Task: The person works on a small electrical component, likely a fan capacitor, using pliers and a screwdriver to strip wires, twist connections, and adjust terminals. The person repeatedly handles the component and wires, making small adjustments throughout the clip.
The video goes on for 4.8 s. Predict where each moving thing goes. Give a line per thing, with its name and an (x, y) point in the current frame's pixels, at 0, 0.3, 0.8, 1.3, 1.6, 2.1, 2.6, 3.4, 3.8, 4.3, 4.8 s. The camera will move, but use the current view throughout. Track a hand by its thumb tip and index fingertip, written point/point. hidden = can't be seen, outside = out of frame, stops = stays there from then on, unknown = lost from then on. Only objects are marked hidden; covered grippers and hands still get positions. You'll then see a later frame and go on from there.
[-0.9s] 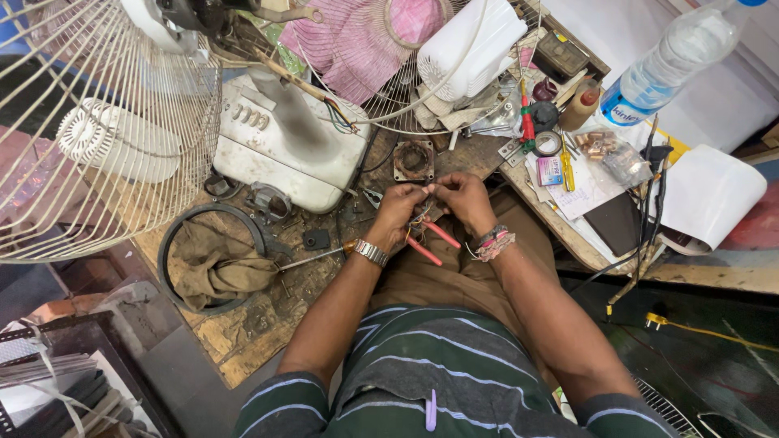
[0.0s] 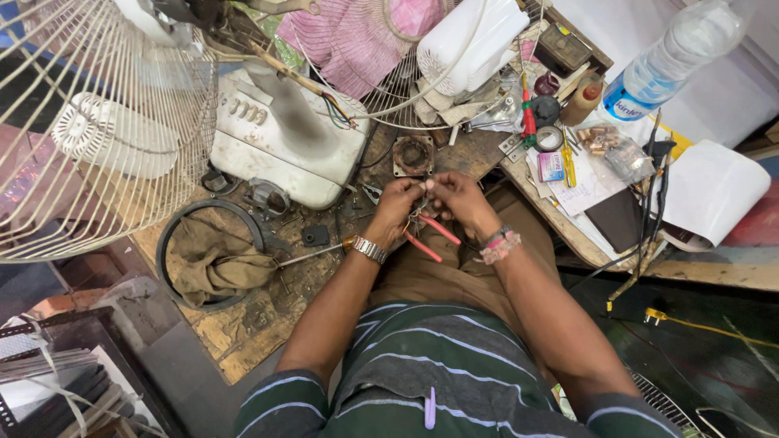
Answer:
red-handled pliers: (424, 227) (422, 229) (418, 229) (409, 221) (435, 235) (465, 225) (452, 218) (457, 218) (439, 208) (438, 208) (450, 208)
black cord with thin wire ends: (421, 198) (418, 201) (401, 215) (393, 212) (397, 216) (404, 206) (405, 200) (400, 192) (400, 198) (399, 199) (400, 193)
left hand: (428, 181)/(430, 187) (426, 182)/(428, 186) (418, 226)/(411, 207) (404, 209)/(397, 211) (403, 206)/(405, 213) (399, 199)/(409, 198) (400, 197)/(408, 191) (404, 195)/(408, 191) (403, 194)/(405, 190) (405, 200)/(408, 196) (403, 195)/(408, 189)
right hand: (429, 184)/(428, 184) (428, 195)/(433, 179) (452, 219)/(457, 208) (423, 247)/(420, 231) (454, 265)/(448, 255) (466, 267)/(460, 247) (480, 261)/(464, 222) (469, 264)/(463, 225) (462, 251)/(448, 208) (461, 241)/(450, 212) (446, 242)/(452, 213)

